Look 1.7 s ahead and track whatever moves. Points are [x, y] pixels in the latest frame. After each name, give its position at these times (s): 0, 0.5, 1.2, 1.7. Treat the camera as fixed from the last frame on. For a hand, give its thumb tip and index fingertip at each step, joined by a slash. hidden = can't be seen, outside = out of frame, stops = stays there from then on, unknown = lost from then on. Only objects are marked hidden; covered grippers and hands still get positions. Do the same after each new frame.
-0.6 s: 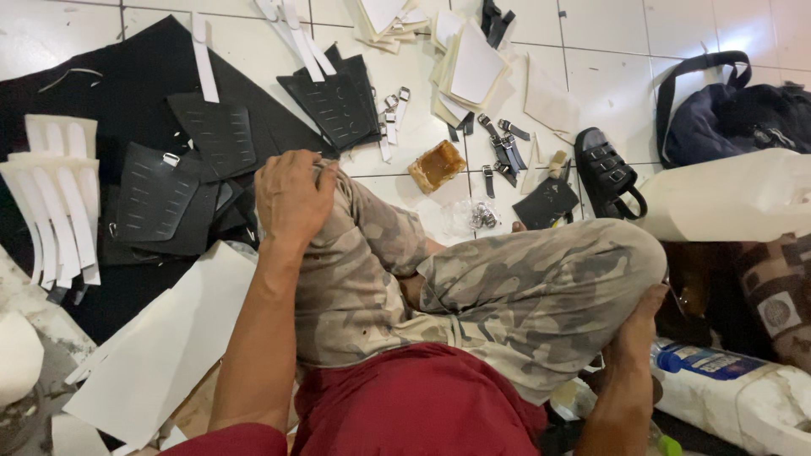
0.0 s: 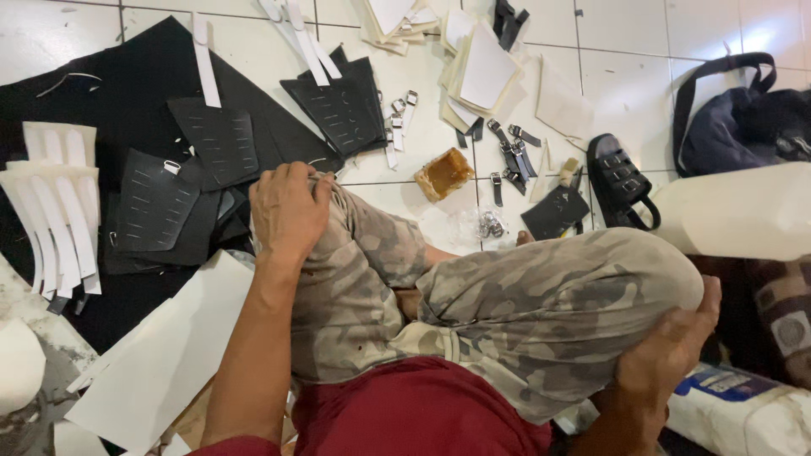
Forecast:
black slotted leather sandal upper with white strap: [332, 111] [332, 111] [333, 105] [239, 116]
left hand: [327, 177]/[311, 178] [338, 163]/[316, 159] [330, 120]/[300, 109] [222, 116]/[210, 121]
right hand: [689, 309]/[713, 282] [510, 207]/[519, 194] [509, 209]/[509, 206] [512, 212]/[512, 209]

